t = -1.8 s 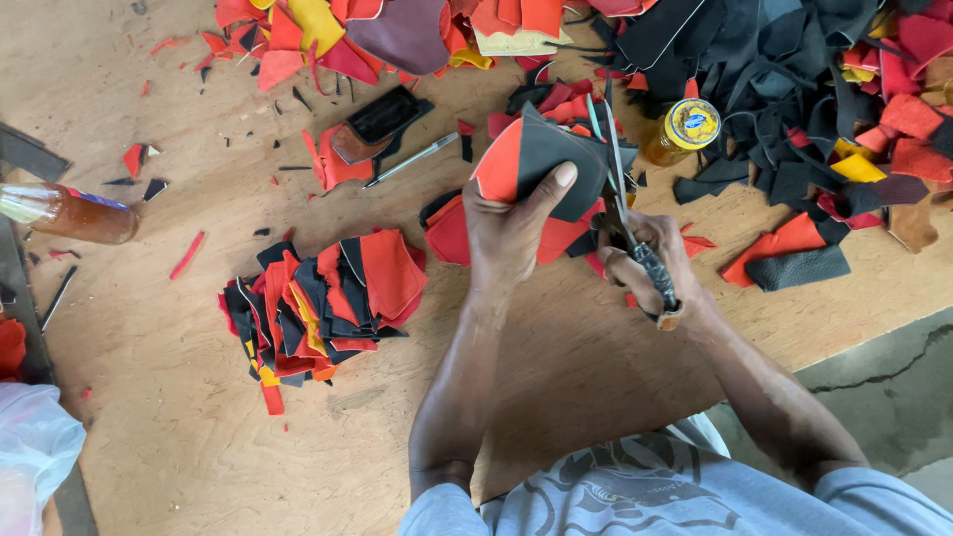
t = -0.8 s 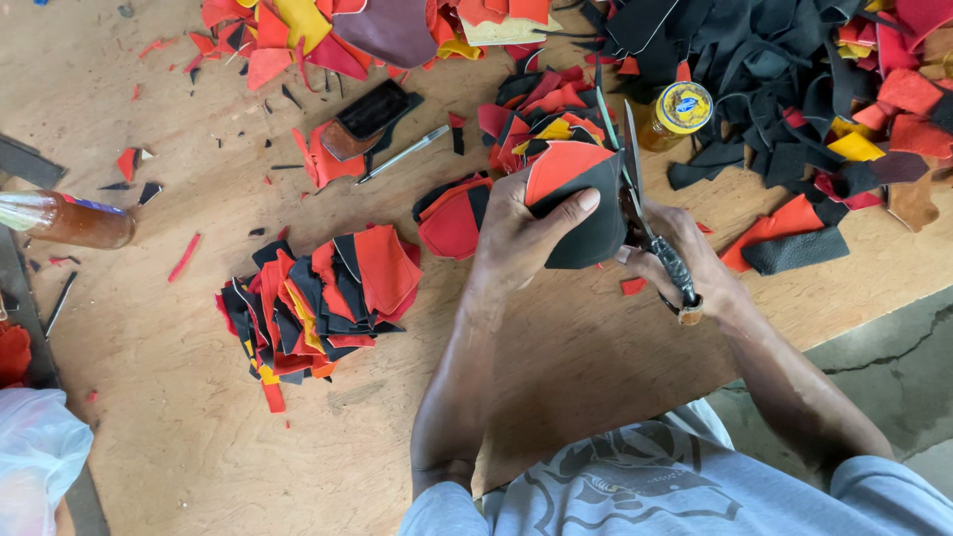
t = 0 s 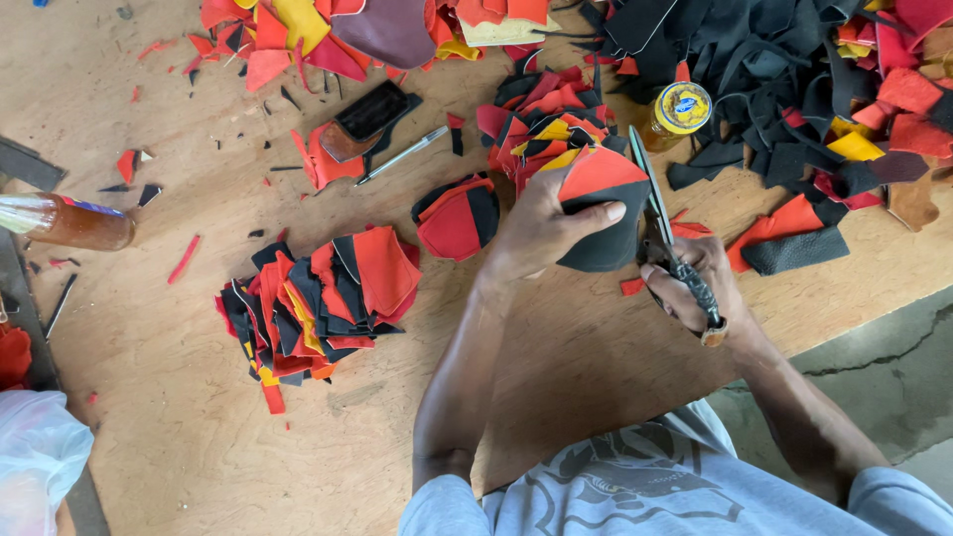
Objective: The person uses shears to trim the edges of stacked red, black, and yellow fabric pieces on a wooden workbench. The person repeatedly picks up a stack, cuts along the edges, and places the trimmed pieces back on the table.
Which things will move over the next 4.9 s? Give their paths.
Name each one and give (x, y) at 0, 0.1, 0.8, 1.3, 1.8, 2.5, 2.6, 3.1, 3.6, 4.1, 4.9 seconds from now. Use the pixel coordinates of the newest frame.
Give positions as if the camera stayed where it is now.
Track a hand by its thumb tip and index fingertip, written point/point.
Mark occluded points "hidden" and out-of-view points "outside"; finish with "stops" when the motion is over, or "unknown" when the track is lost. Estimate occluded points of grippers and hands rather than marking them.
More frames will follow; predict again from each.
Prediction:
large metal shears: (664, 243) (669, 236) (641, 214) (665, 204) (688, 192) (724, 184) (722, 184) (714, 152) (685, 153) (599, 212) (588, 219)
black leather piece with red corner: (605, 205) (611, 203) (465, 227) (434, 226) stops
red leather piece with black corner: (523, 222) (523, 222) (523, 222) (523, 222) (560, 228) (601, 213) (608, 201) (573, 172) (534, 151) (450, 169) (411, 185)
left hand: (622, 211)/(625, 185) (631, 208)/(616, 166) (486, 216)/(481, 179) (528, 226)/(497, 187) (561, 244)/(540, 212) (600, 213)/(592, 176) (592, 200)/(586, 188) (567, 189)/(559, 146) (559, 177)/(548, 144) (538, 165)/(514, 135) (533, 167)/(500, 142)
right hand: (646, 270)/(658, 287) (648, 271)/(657, 283) (617, 252)/(625, 264) (626, 241)/(644, 241) (642, 226)/(662, 219) (672, 219)/(685, 208) (667, 219)/(683, 207) (632, 197)/(660, 187) (609, 188)/(634, 183) (578, 254)/(582, 245) (565, 253)/(573, 244)

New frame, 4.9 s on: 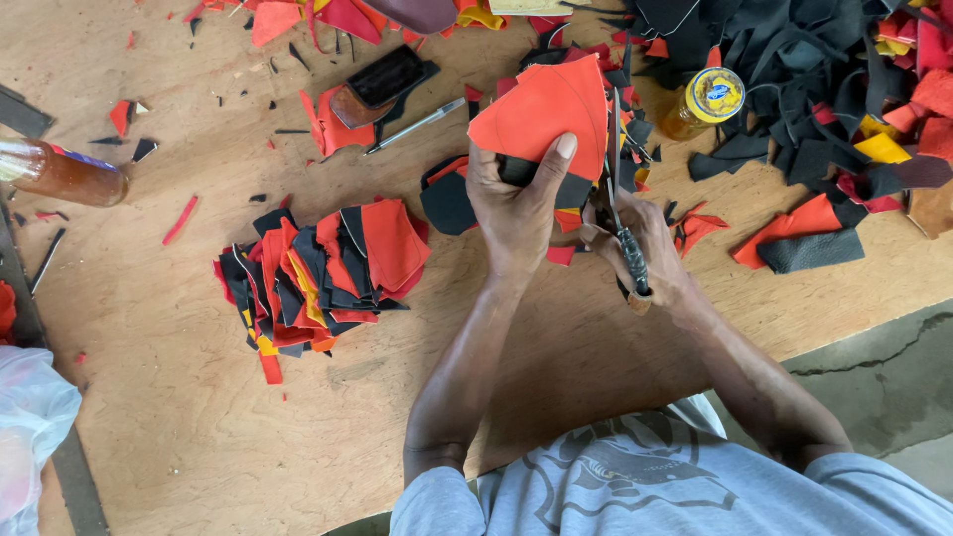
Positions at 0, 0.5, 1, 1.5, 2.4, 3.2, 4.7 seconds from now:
large metal shears: (612, 201) (616, 200) (625, 213) (634, 216) (699, 227) (632, 217) (631, 228)
red leather piece with black corner: (545, 127) (549, 127) (557, 143) (577, 170) (639, 192) (563, 129) (561, 139)
left hand: (567, 141)/(534, 112) (571, 140)/(539, 109) (578, 155)/(551, 122) (596, 163)/(585, 131) (637, 165)/(638, 139) (583, 151)/(576, 128) (589, 160)/(584, 154)
right hand: (586, 236)/(594, 227) (595, 229)/(598, 234) (610, 241)/(614, 249) (621, 250)/(622, 248) (667, 254)/(671, 270) (606, 253)/(607, 250) (621, 259)/(624, 269)

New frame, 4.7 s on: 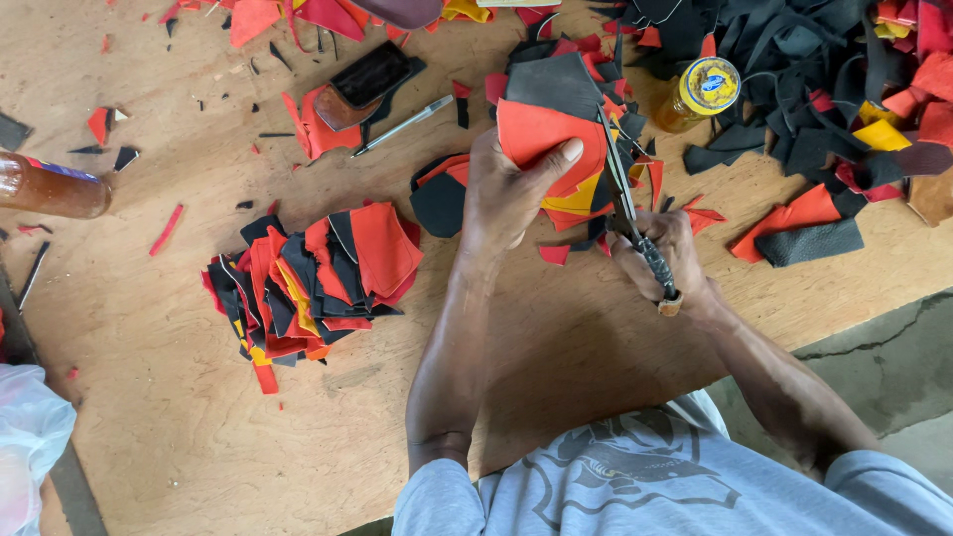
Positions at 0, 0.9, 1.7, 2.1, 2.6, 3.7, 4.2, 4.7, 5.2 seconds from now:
large metal shears: (627, 211) (630, 206) (626, 210) (637, 223) (681, 239) (606, 190) (645, 161) (674, 146) (676, 151)
red leather piece with black corner: (551, 122) (578, 146) (572, 171) (582, 197) (631, 205) (462, 206) (442, 198) stops
yellow and black leather piece: (576, 198) (576, 198) (576, 198) (576, 198) (576, 198) (576, 198) (576, 198) (587, 169) (588, 174)
left hand: (581, 144)/(576, 137) (590, 162)/(587, 133) (590, 171)/(582, 139) (601, 179)/(581, 138) (649, 194)/(642, 162) (484, 191)/(480, 150) (553, 241)/(545, 225) (574, 191)/(551, 133) (571, 190)/(558, 145)
right hand: (617, 244)/(621, 254) (620, 234)/(619, 242) (621, 247)/(629, 246) (626, 261)/(634, 260) (666, 276)/(687, 281) (574, 223)/(589, 237) (603, 187)/(614, 190) (630, 172)/(645, 179) (632, 175)/(649, 183)

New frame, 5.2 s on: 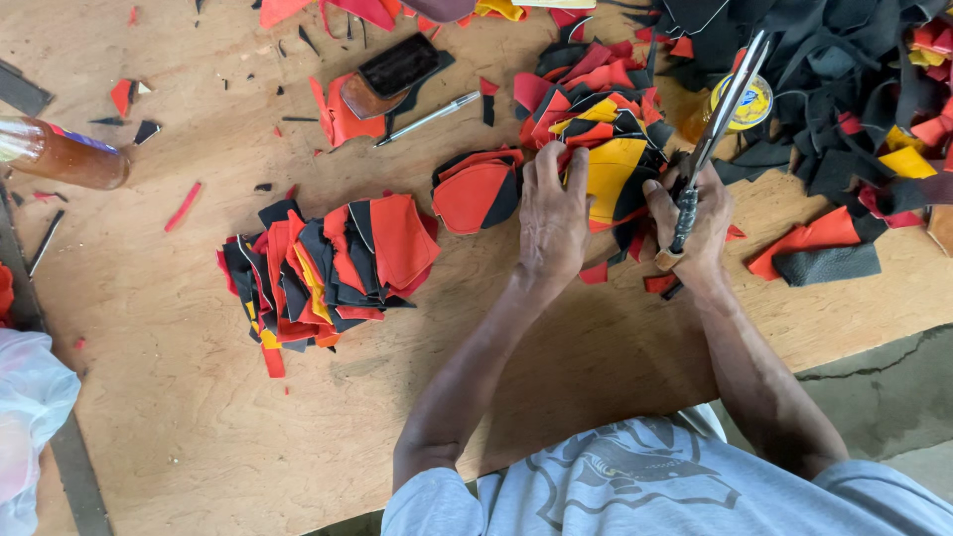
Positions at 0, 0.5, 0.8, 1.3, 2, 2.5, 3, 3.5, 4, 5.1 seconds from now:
large metal shears: (697, 164) (713, 157) (752, 138) (705, 157) (627, 182) (635, 189) (646, 181) (652, 181) (650, 190) (697, 234)
yellow and black leather piece: (612, 179) (613, 174) (615, 159) (569, 74) (554, 76) (565, 84) (586, 93) (591, 103) (600, 134) (650, 190)
left hand: (589, 196)/(581, 150) (602, 168)/(595, 151) (607, 157)/(617, 119) (602, 99)/(599, 60) (595, 107)/(589, 79) (604, 122)/(597, 85) (612, 120)/(605, 75) (614, 134)/(616, 100) (621, 122)/(623, 95) (678, 169)/(685, 160)
right hand: (651, 185)/(668, 193) (647, 184)/(668, 187) (658, 178)/(683, 178) (660, 202)/(658, 209) (600, 221)/(609, 221) (614, 226)/(622, 235) (620, 221)/(625, 216) (630, 217)/(633, 222) (625, 222)/(631, 220) (677, 264)/(682, 274)

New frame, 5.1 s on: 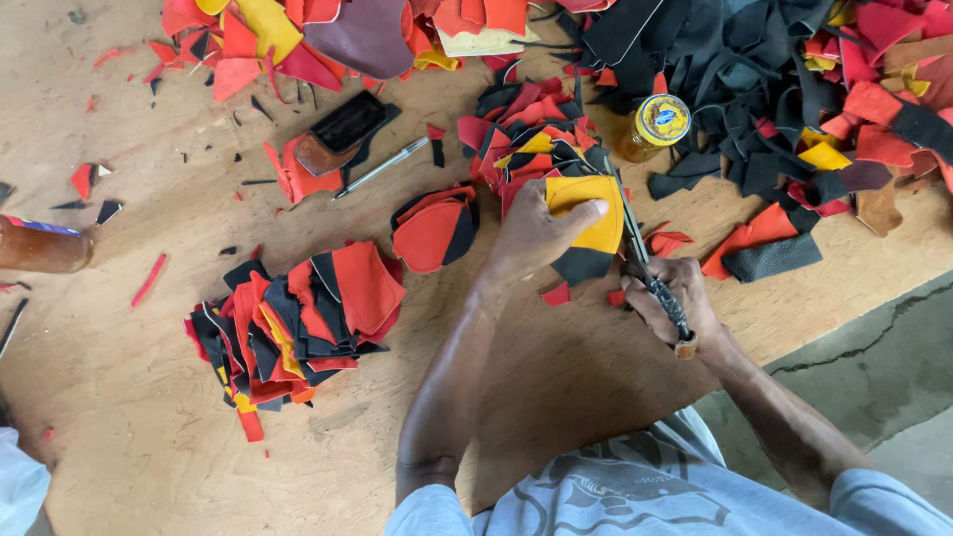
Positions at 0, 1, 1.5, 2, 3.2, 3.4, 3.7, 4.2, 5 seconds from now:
large metal shears: (640, 256) (580, 203) (582, 204) (601, 219) (596, 235) (591, 243) (592, 246) (632, 264) (647, 240)
yellow and black leather piece: (584, 223) (497, 144) (494, 154) (487, 165) (498, 221) (510, 237) (515, 243) (558, 248) (468, 257)
left hand: (607, 201)/(613, 192) (545, 155)/(525, 123) (545, 161)/(531, 133) (526, 153)/(519, 123) (540, 191)/(540, 173) (552, 210)/(556, 197) (562, 221)/(558, 209) (597, 242)/(587, 223) (477, 247)/(489, 218)
right hand: (627, 286)/(633, 294) (559, 237)/(558, 231) (563, 233)/(566, 239) (582, 255)/(590, 261) (585, 275)/(596, 265) (580, 282)/(592, 270) (578, 284)/(585, 261) (627, 302)/(628, 299) (623, 279)/(622, 286)

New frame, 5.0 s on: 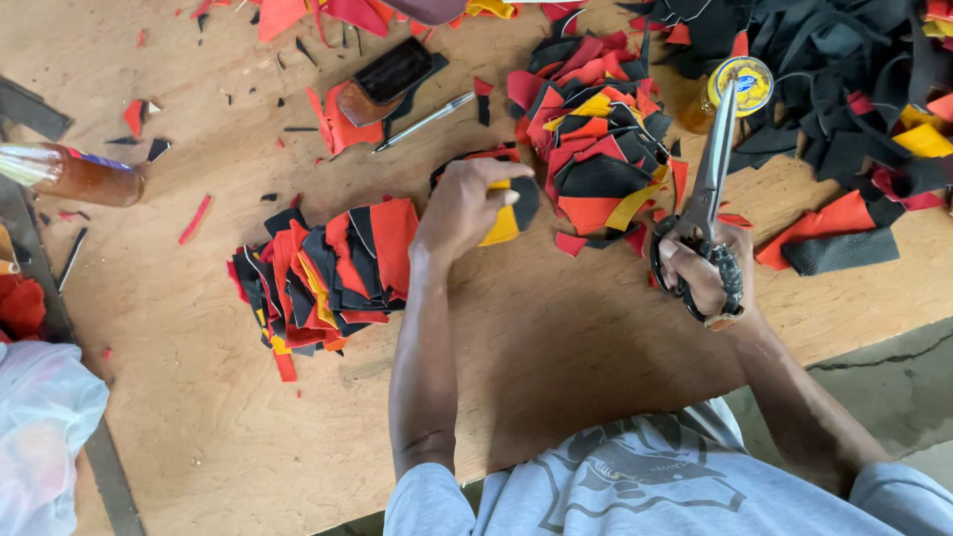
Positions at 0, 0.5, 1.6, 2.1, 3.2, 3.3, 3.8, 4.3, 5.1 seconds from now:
large metal shears: (703, 205) (700, 196) (748, 175) (754, 172) (751, 171) (755, 167) (758, 146) (767, 120) (702, 177)
yellow and black leather piece: (502, 208) (458, 190) stops
half black, half red leather piece: (597, 194) (597, 194) (597, 203) (611, 197) (615, 208) (620, 192) (607, 167) (607, 176) (560, 120)
left hand: (514, 199)/(529, 168) (550, 179)/(541, 144) (583, 210)/(582, 154) (572, 199)/(604, 160) (599, 212)/(610, 179) (606, 192)/(605, 158) (595, 151)/(594, 116) (605, 175)/(597, 113) (569, 132)/(569, 99)
right hand: (669, 246)/(667, 253) (666, 227)/(669, 239) (701, 210)/(702, 213) (698, 208)/(703, 209) (692, 209)/(702, 203) (698, 202)/(702, 207) (670, 187)/(688, 180) (663, 182)/(692, 163) (662, 210)/(652, 215)

